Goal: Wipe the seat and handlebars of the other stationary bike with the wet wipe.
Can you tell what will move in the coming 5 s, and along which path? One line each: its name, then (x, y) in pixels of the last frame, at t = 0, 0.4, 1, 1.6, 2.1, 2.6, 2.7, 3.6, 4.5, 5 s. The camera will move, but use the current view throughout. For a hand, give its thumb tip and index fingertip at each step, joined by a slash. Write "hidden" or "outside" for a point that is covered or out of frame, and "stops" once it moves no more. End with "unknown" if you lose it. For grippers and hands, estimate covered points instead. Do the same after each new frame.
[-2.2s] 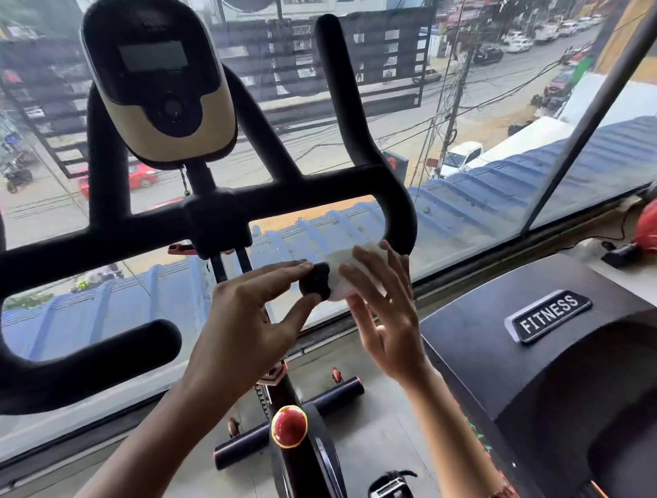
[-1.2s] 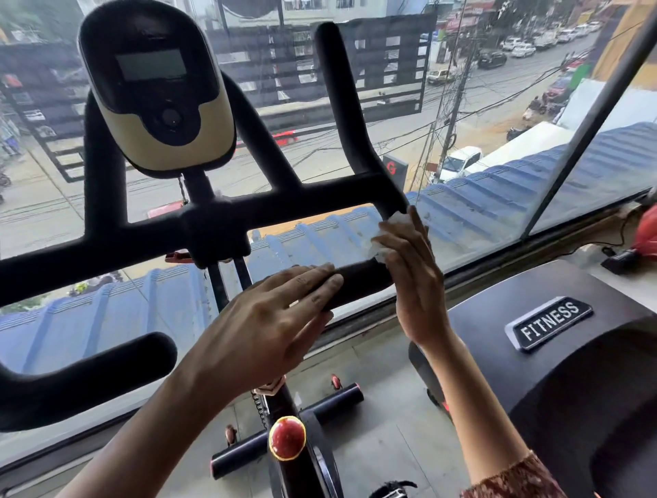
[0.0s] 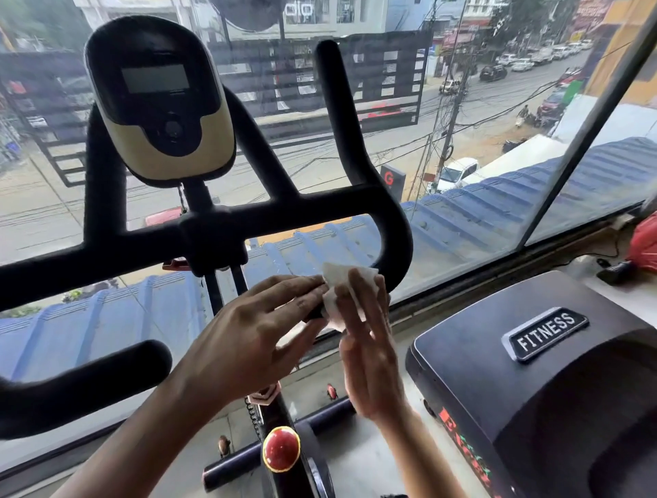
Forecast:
white wet wipe: (345, 292) (359, 277) (376, 186) (397, 207) (381, 207) (308, 205) (306, 204) (327, 209) (344, 67) (348, 83)
left hand: (322, 320)/(324, 287) (344, 305)/(339, 280) (351, 207)/(350, 184) (350, 207)/(349, 184) (340, 208)/(337, 186) (295, 217)/(285, 174) (294, 218)/(286, 175) (311, 201)/(288, 188) (335, 94)/(322, 45) (323, 88)/(319, 41)
right hand: (352, 314)/(350, 268) (380, 281)/(371, 258) (380, 206)/(380, 193) (397, 229)/(392, 215) (379, 219)/(383, 205) (315, 211)/(304, 191) (312, 212)/(303, 189) (342, 212)/(327, 199) (340, 68)/(339, 96) (335, 74)/(332, 95)

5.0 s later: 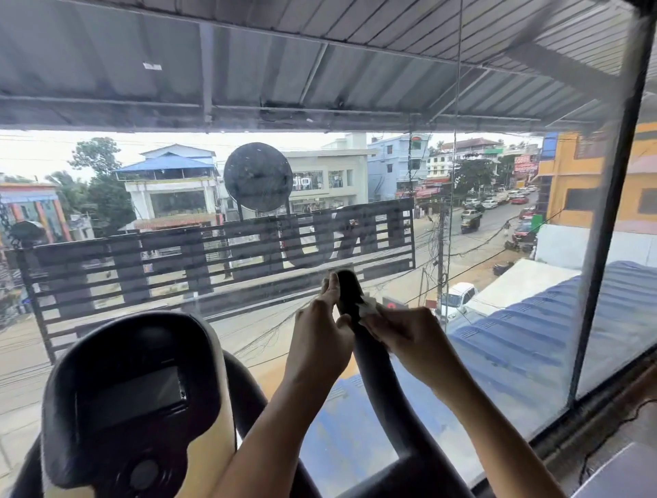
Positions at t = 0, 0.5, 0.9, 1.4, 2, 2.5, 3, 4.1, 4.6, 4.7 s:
white wet wipe: (370, 311) (336, 276) (369, 377) (384, 385) (399, 424) (383, 412) (343, 311) (367, 375) (373, 492) (408, 469)
left hand: (341, 315)/(333, 269) (333, 297)/(331, 273) (348, 320)/(332, 273) (356, 321)/(337, 278) (355, 436)/(336, 391) outside/(325, 420) outside/(335, 426) outside/(322, 433) outside/(288, 490) outside/(279, 497)
right hand: (356, 306)/(352, 321) (339, 312)/(329, 294) (373, 395)/(362, 358) (382, 396)/(368, 381) (404, 438)/(390, 408) (382, 419)/(365, 391) (348, 346)/(343, 331) (374, 397)/(363, 360) outside/(364, 455) (411, 483)/(401, 431)

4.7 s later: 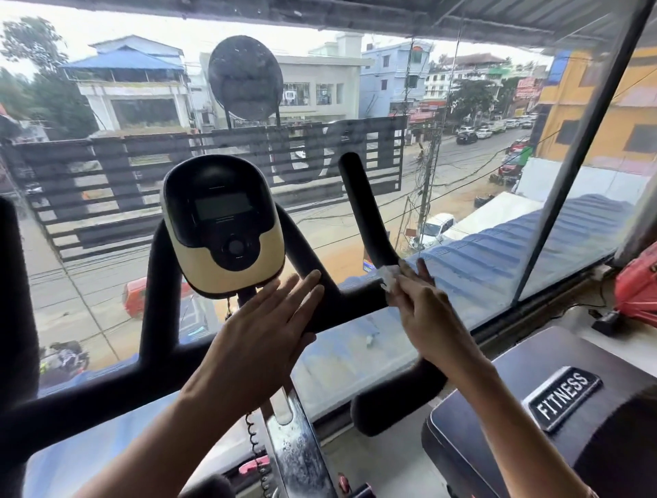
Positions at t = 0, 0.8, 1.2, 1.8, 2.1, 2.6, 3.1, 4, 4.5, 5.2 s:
white wet wipe: (390, 277) (337, 304) (264, 327) (183, 368) (98, 389) (122, 389) (135, 308) (308, 221) (303, 262) (304, 307)
left hand: (308, 328)/(308, 286) (261, 354)/(285, 308) (169, 394)/(185, 332) (94, 425)/(110, 360) (59, 434)/(73, 378) (44, 440)/(65, 383) (104, 402)/(121, 362) (164, 338)/(129, 241) (205, 306)/(151, 225) (194, 301)/(150, 213)
right hand: (392, 281)/(387, 259) (354, 325)/(336, 294) (282, 356)/(264, 312) (225, 385)/(176, 343) (160, 387)/(92, 371) (155, 363)/(124, 354) (163, 332)/(145, 300) (333, 244)/(301, 211) (318, 275)/(290, 242) (328, 318)/(296, 274)

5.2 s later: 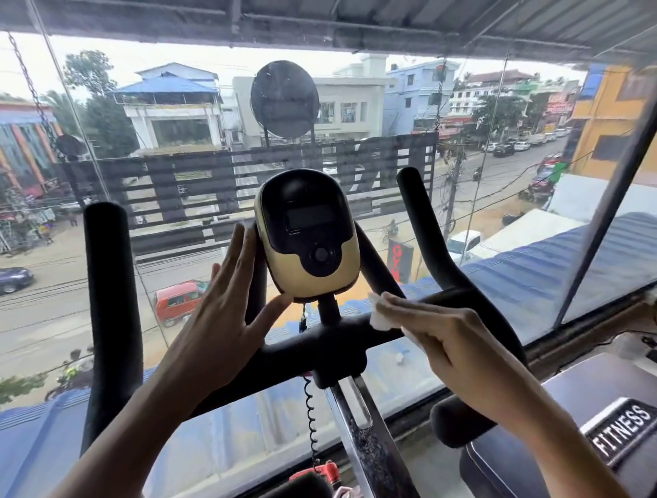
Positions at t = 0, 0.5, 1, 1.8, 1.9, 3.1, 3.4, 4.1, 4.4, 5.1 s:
white wet wipe: (383, 314) (288, 224) (316, 215) (258, 198) (255, 240) (331, 253) (310, 264) (281, 223) (293, 302) (259, 183)
left hand: (292, 303)/(254, 221) (293, 264)/(254, 198) (284, 263)/(255, 202) (272, 269)/(230, 208) (270, 275)/(226, 211) (287, 292)/(264, 216) (286, 290)/(261, 217) (274, 283)/(256, 218) (274, 292)/(253, 222) (284, 279)/(250, 209)
right hand: (405, 326)/(377, 282) (315, 253)/(303, 213) (329, 236)/(326, 194) (271, 218)/(265, 190) (276, 263)/(258, 232) (324, 285)/(327, 239) (318, 293)/(316, 247) (291, 255)/(288, 210) (311, 330)/(293, 287) (276, 179)/(273, 172)

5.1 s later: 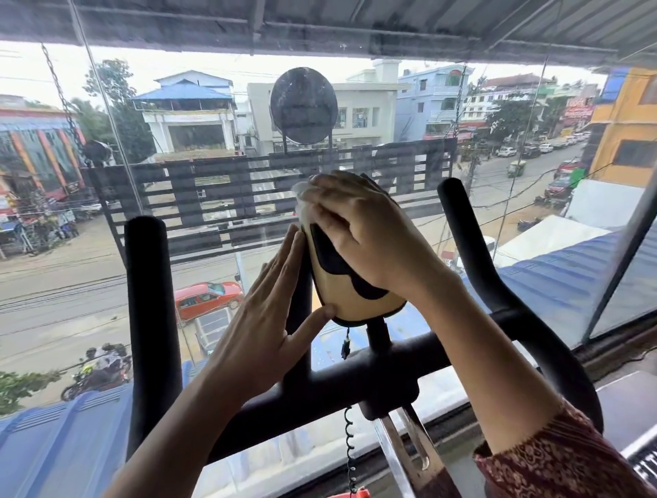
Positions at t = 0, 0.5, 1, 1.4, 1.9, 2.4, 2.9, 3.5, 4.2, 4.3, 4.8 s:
white wet wipe: (305, 197) (306, 201) (337, 222) (378, 230) (368, 187) (395, 260) (379, 247) (369, 192) (386, 263) (371, 290) (276, 307)
left hand: (335, 302)/(298, 226) (338, 302)/(297, 227) (336, 302)/(297, 228) (336, 312)/(300, 234) (334, 311)/(301, 233) (335, 312)/(299, 231) (339, 311)/(297, 231) (330, 306)/(304, 231) (324, 306)/(294, 239) (325, 313)/(295, 240) (234, 386)/(222, 358)
right hand: (326, 194)/(318, 185) (310, 211)/(304, 191) (354, 242)/(351, 199) (370, 257)/(374, 213) (366, 201)/(368, 174) (389, 280)/(395, 232) (373, 278)/(383, 227) (376, 195)/(366, 181) (378, 299)/(388, 245) (377, 336)/(370, 269) (300, 336)/(283, 304)

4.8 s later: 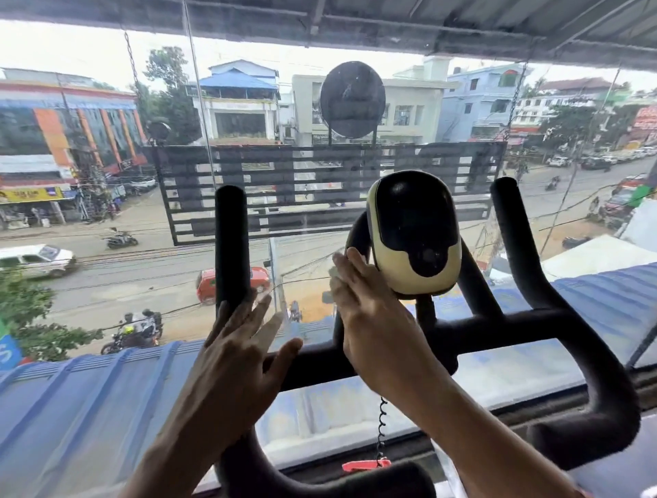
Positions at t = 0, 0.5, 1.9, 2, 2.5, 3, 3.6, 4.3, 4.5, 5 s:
white wet wipe: (337, 275) (329, 307) (378, 346) (401, 341) (481, 333) (459, 257) (488, 317) (429, 338) (452, 285) (425, 221)
left hand: (302, 333)/(283, 315) (284, 369)/(281, 337) (346, 409)/(350, 331) (356, 402)/(366, 327) (427, 367)/(440, 322) (449, 348)/(444, 292) (424, 356)/(424, 302) (407, 362)/(400, 331) (398, 297)/(384, 257) (394, 255)/(368, 196)
right hand: (358, 301)/(340, 274) (351, 339)/(340, 319) (423, 365)/(379, 331) (440, 369)/(405, 333) (501, 355)/(470, 336) (470, 277)/(452, 245) (498, 332)/(491, 293) (446, 370)/(427, 323) (464, 297)/(468, 245) (427, 242)/(424, 206)

